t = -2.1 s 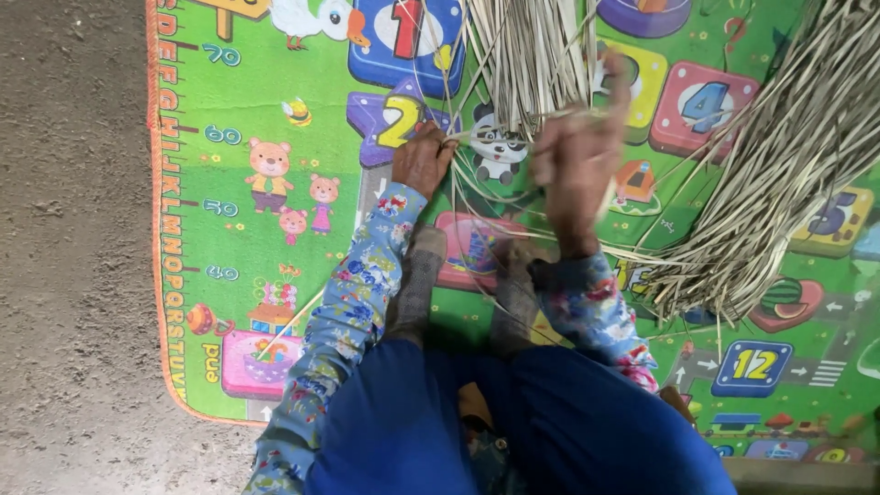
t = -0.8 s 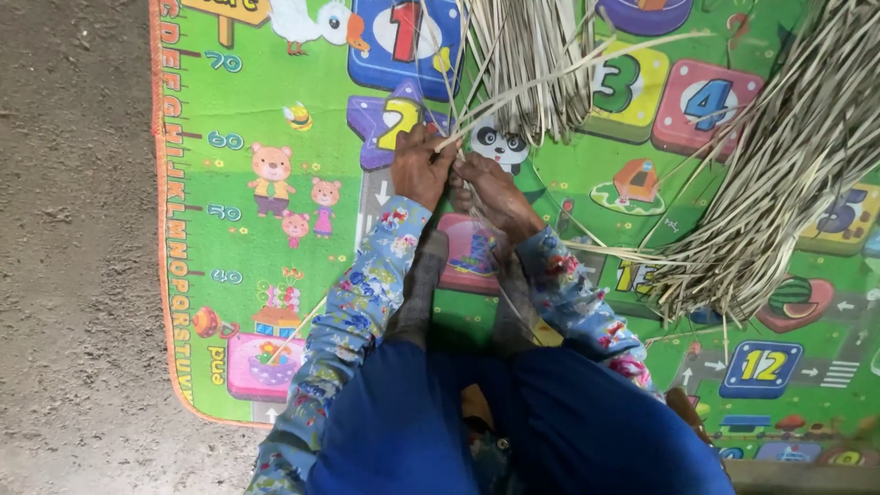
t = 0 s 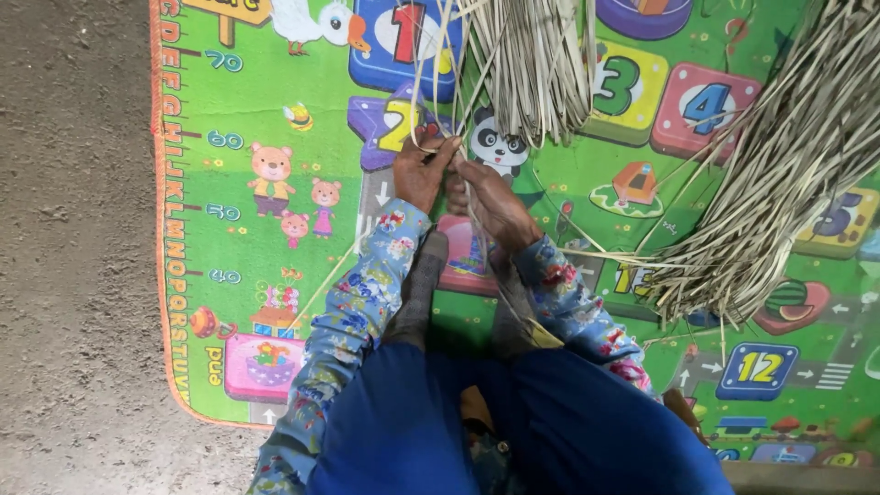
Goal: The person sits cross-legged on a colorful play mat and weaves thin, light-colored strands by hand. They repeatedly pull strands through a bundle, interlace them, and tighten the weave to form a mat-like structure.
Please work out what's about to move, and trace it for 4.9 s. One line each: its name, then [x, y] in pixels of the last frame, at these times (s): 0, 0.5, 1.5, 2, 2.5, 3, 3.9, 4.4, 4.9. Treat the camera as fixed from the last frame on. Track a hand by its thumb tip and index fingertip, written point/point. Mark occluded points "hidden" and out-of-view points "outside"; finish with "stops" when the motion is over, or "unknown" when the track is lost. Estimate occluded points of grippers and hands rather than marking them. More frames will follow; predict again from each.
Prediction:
bunch of pale strands being woven: [457, 148] [455, 151] [458, 145] [446, 151] [444, 156] [445, 151] stops
left hand: [461, 141]/[453, 141] [461, 117]/[464, 127] unknown
right hand: [454, 152]/[447, 170] [461, 156]/[452, 174] [463, 156]/[457, 163] [451, 159]/[450, 167] [445, 172]/[446, 169] [557, 270]/[562, 266] [533, 153]/[554, 141] [488, 134]/[494, 124] [491, 131]/[501, 130]

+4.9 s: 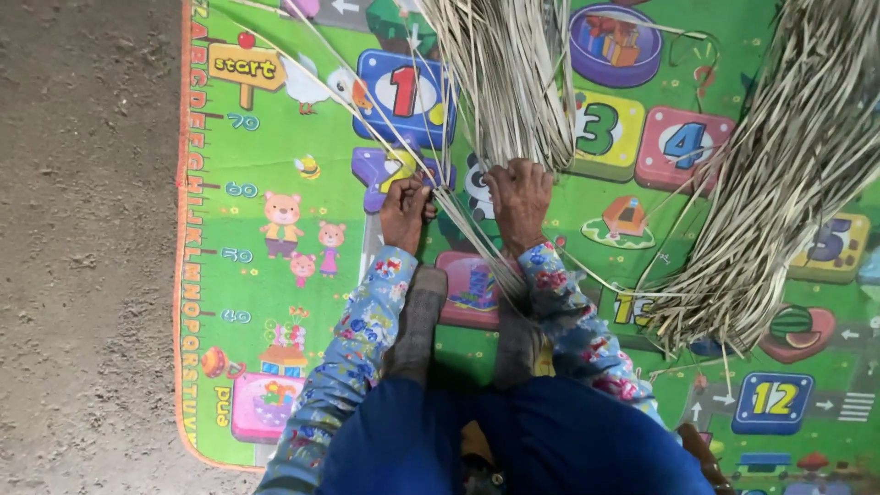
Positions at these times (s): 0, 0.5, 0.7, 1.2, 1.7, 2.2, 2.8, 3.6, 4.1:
left hand: [425, 187]/[419, 185] [424, 185]/[420, 182] [421, 186]/[418, 184] [420, 185]/[418, 184] [418, 186]/[418, 184] [434, 190]/[431, 183] [454, 196]/[466, 184] [434, 205]/[424, 188] [438, 187]/[435, 182]
right hand: [486, 173]/[495, 172] [482, 174]/[496, 162] [474, 172]/[489, 163] [480, 168]/[487, 161] [481, 171]/[473, 159] [476, 175]/[479, 175] [469, 191]/[470, 188] [449, 178]/[447, 181] [449, 180]/[448, 181]

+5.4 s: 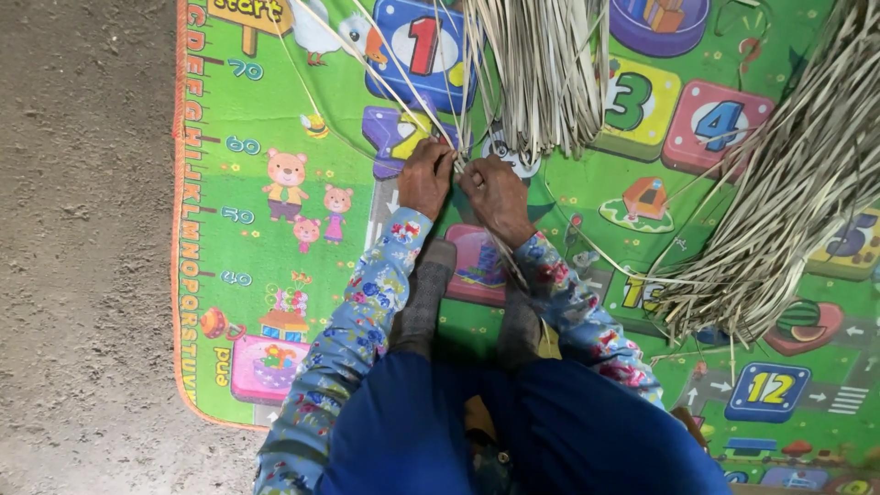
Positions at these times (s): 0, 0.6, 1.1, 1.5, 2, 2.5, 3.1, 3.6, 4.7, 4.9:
right hand: [460, 178]/[471, 183] [458, 155]/[458, 158] [456, 142]/[458, 134] [452, 149]/[445, 140] [456, 163]/[456, 154] [453, 177]/[455, 172] [467, 158]/[474, 153] [466, 168]/[477, 160] [471, 144]/[471, 134] [463, 142]/[461, 124]

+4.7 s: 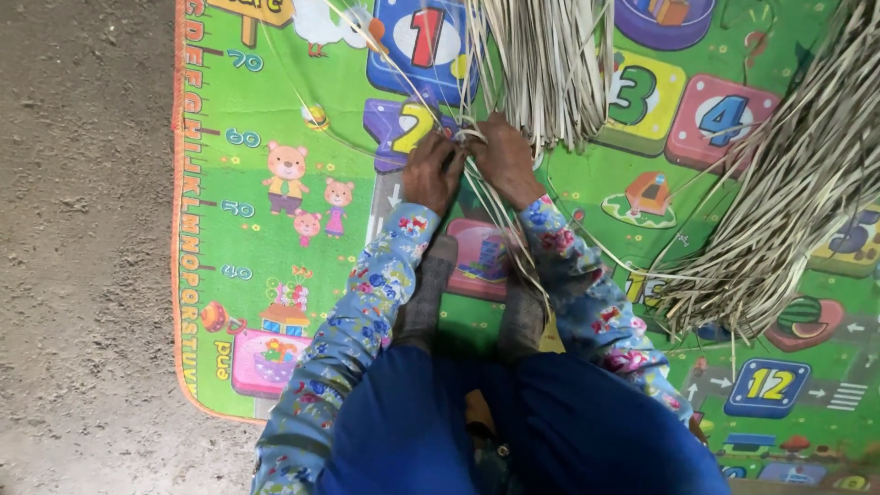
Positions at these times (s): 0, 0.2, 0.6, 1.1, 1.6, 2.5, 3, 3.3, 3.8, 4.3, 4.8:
right hand: [472, 141]/[472, 132] [465, 140]/[463, 122] [463, 145]/[466, 130] [464, 169]/[466, 155] [462, 188]/[470, 176] [486, 163]/[487, 151] [472, 164]/[471, 153] [462, 170]/[463, 149] [472, 168]/[465, 145] [468, 175]/[468, 135] [476, 165]/[479, 135]

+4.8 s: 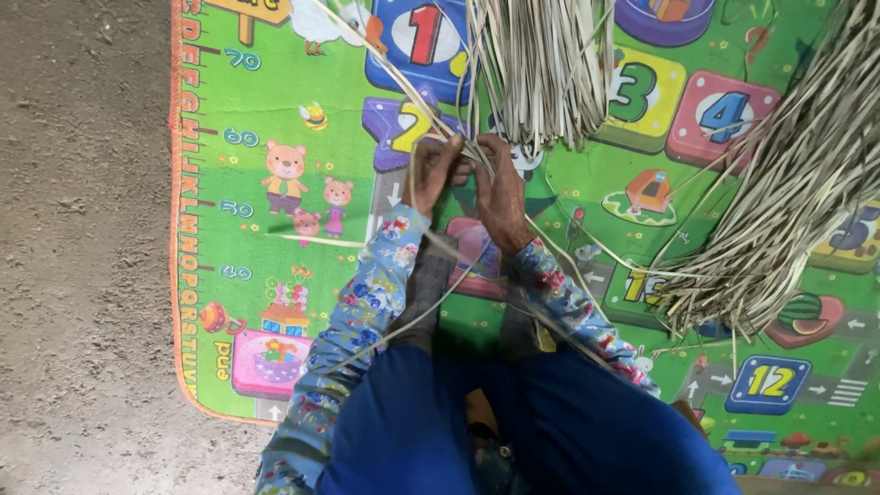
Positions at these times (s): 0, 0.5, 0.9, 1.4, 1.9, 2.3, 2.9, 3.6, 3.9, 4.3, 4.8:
bunch of pale strands being woven: [463, 147] [452, 160] [457, 164] [463, 195] [471, 176] [464, 164] [468, 169] [469, 156] [461, 146] [474, 155] [487, 180]
left hand: [460, 135]/[448, 148] [420, 101]/[439, 130] [409, 105]/[432, 140] outside/[324, 5] outside [446, 178]/[481, 151] [453, 162]/[471, 152] [445, 161]/[485, 137] [415, 151]/[441, 131] [464, 147]/[483, 129] [492, 180]/[492, 176]
right hand: [476, 164]/[479, 134] [453, 180]/[469, 156] [462, 169]/[456, 186] [489, 210]/[490, 229] [479, 180]/[470, 194] [466, 171]/[459, 185] [581, 272]/[584, 295] [523, 163]/[539, 160] [538, 158]/[545, 153] [534, 161]/[538, 156] [504, 179]/[503, 173]

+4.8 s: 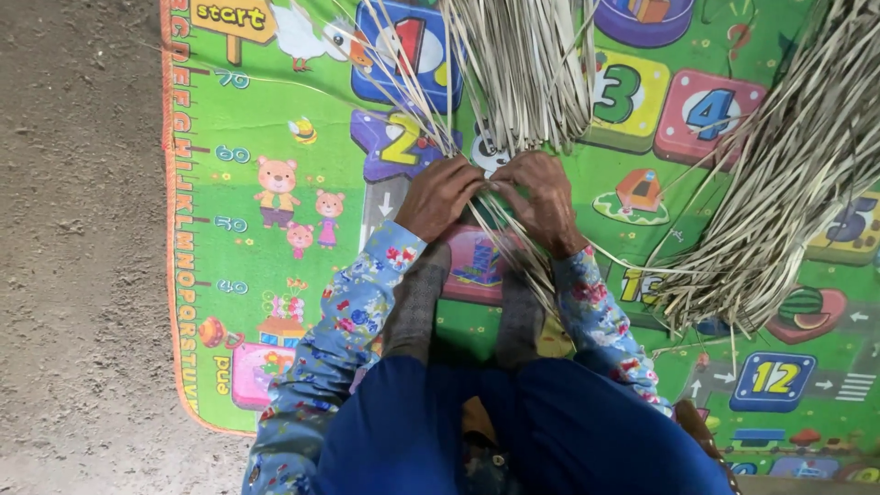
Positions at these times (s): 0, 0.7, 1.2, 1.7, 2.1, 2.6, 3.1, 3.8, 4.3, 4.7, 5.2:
bunch of pale strands being woven: [476, 186] [449, 154] [449, 153] [451, 152] [453, 155] [448, 154] [446, 150] [451, 157] [452, 161] [451, 161] [449, 155]
left hand: [481, 185]/[481, 181] [384, 164]/[368, 144] [448, 157]/[436, 144] [448, 157]/[444, 150] [448, 155]/[447, 154] [441, 156]/[440, 157] [445, 157]/[440, 156] [444, 156]/[449, 153] [449, 158]/[449, 154] [448, 155]/[450, 152] [452, 158]/[445, 158]
right hand: [492, 184]/[491, 178] [470, 158]/[471, 155] [452, 150]/[453, 147] [455, 149]/[456, 147] [460, 157]/[460, 156] [642, 102]/[631, 123] [458, 148]/[446, 133] [449, 184]/[447, 173] [459, 171]/[464, 164] [461, 180]/[469, 183] [443, 143]/[452, 132]

